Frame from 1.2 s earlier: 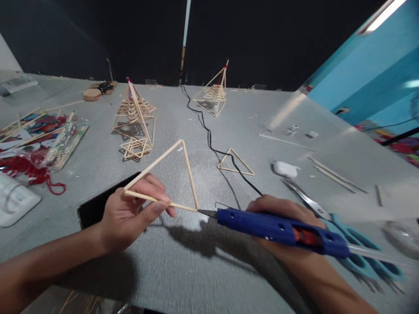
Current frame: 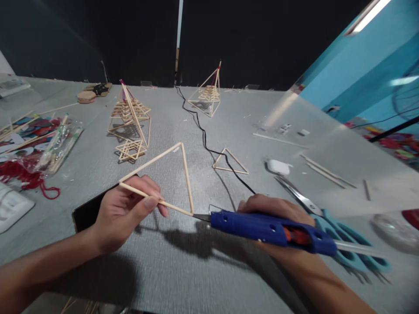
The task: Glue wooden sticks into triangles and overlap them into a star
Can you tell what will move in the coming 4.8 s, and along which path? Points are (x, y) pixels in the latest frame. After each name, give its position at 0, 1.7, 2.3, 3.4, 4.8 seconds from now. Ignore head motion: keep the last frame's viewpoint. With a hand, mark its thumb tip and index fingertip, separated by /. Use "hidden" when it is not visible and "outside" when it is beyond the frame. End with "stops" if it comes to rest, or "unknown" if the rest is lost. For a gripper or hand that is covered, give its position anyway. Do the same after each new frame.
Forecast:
large wooden stick triangle: (164, 181) (168, 185) (167, 175) (170, 179) (184, 189)
blue hot glue gun: (274, 231) (274, 232) (279, 231) (278, 232) (258, 178)
left hand: (157, 198)/(163, 204) (161, 207)/(167, 210) (154, 192)/(158, 198) (158, 195)/(163, 201) (173, 203)/(171, 211)
right hand: (241, 224)/(236, 216) (245, 228)/(238, 213) (244, 223)/(239, 215) (243, 223)/(239, 216) (225, 194)/(231, 197)

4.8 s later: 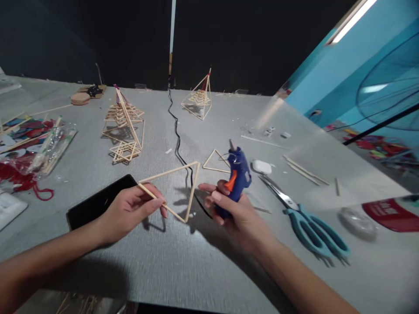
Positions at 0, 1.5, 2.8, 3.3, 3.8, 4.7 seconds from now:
large wooden stick triangle: (174, 188) (184, 189) (184, 195) (201, 214) (221, 224) (216, 216)
blue hot glue gun: (237, 177) (234, 181) (232, 183) (233, 185) (229, 184) (229, 182)
left hand: (164, 200)/(162, 208) (184, 229)/(188, 231) (180, 235)/(185, 234) (182, 222)/(179, 241) (184, 224)/(176, 238) (187, 243)/(183, 237)
right hand: (209, 192)/(217, 194) (192, 204)/(206, 205) (189, 208)/(204, 207) (190, 209)/(193, 208) (189, 210)/(189, 209) (190, 210)/(188, 208)

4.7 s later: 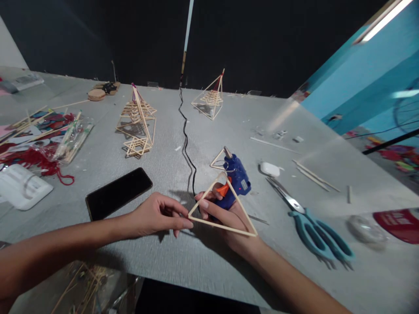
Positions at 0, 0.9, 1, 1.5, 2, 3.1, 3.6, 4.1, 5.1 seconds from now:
large wooden stick triangle: (223, 208) (227, 206) (226, 207) (223, 210) (223, 210) (193, 182) (191, 185) (187, 188) (190, 189)
left hand: (194, 229)/(190, 225) (195, 220)/(191, 218) (195, 220)/(189, 220) (195, 220)/(187, 225) (194, 213)/(189, 219) (194, 216)/(191, 223) (194, 219)/(192, 223) (194, 223)/(185, 228) (177, 186)/(179, 192)

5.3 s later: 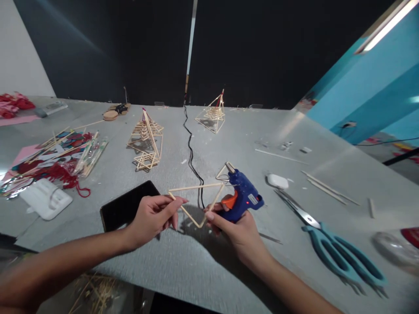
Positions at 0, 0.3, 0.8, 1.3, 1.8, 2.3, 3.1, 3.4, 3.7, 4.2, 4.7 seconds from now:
large wooden stick triangle: (198, 201) (193, 199) (176, 206) (184, 204) (182, 204) (182, 205) (182, 206) (183, 205) (194, 206) (200, 208) (201, 209)
blue hot glue gun: (244, 193) (252, 191) (232, 211) (241, 205) (240, 208) (240, 210) (239, 209) (239, 209) (238, 211) (236, 218) (235, 222)
left hand: (185, 200)/(188, 206) (183, 200)/(187, 209) (184, 207)/(184, 214) (187, 213)/(185, 223) (186, 214)/(183, 225) (186, 216)/(182, 225) (186, 215)/(183, 225) (187, 215)/(182, 227) (185, 215)/(185, 227) (190, 214)/(192, 230) (192, 214)/(194, 231)
right hand: (204, 210)/(208, 213) (216, 197)/(216, 208) (213, 212)/(222, 212) (221, 212)/(227, 218) (223, 211)/(226, 219) (223, 212)/(223, 215) (223, 212)/(222, 216) (223, 212)/(222, 215) (221, 211)/(221, 212) (223, 212)/(223, 214) (222, 213)/(223, 220)

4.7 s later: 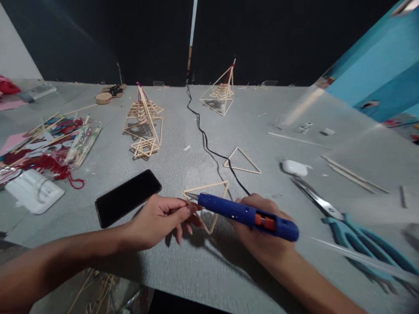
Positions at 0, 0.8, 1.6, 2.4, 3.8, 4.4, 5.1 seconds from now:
large wooden stick triangle: (208, 202) (208, 205) (206, 202) (215, 207) (190, 256) (176, 256) (206, 194)
blue hot glue gun: (249, 216) (252, 217) (245, 218) (309, 167) (257, 214) (271, 201) (287, 163)
left hand: (197, 209)/(200, 227) (199, 212)/(201, 227) (199, 210)/(196, 229) (194, 203)/(199, 210) (206, 216)/(200, 236) (205, 220)/(198, 241) (186, 193)/(191, 203)
right hand: (232, 207)/(233, 214) (233, 206)/(235, 212) (226, 207)/(231, 208) (287, 169)/(285, 186) (230, 210)/(235, 208) (236, 199)/(249, 206) (267, 166)/(276, 186)

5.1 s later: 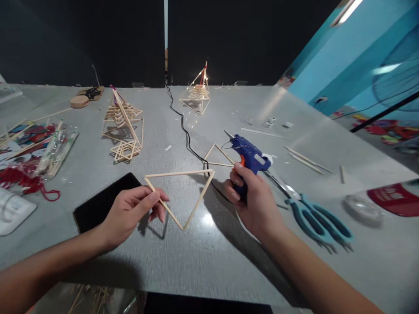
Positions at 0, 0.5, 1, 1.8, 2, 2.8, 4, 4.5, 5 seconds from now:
large wooden stick triangle: (181, 193) (177, 203) (169, 241) (158, 229) (158, 232) (163, 217) (158, 199) (153, 202) (153, 202)
blue hot glue gun: (247, 158) (246, 158) (245, 160) (239, 162) (241, 162) (247, 169) (239, 212) (241, 219) (241, 219)
left hand: (161, 194)/(169, 203) (165, 201)/(172, 212) (165, 217)/(178, 217) (152, 202)/(166, 203) (154, 213)/(169, 210) (151, 211)/(157, 212) (154, 203)/(155, 209) (154, 208)/(154, 213) (154, 207)/(154, 214)
right hand: (230, 162)/(242, 179) (230, 163)/(240, 180) (229, 163)/(240, 178) (220, 167)/(231, 180) (220, 168)/(226, 175) (219, 175)/(229, 188) (210, 209)/(217, 201) (209, 214)/(214, 207) (210, 213)/(212, 207)

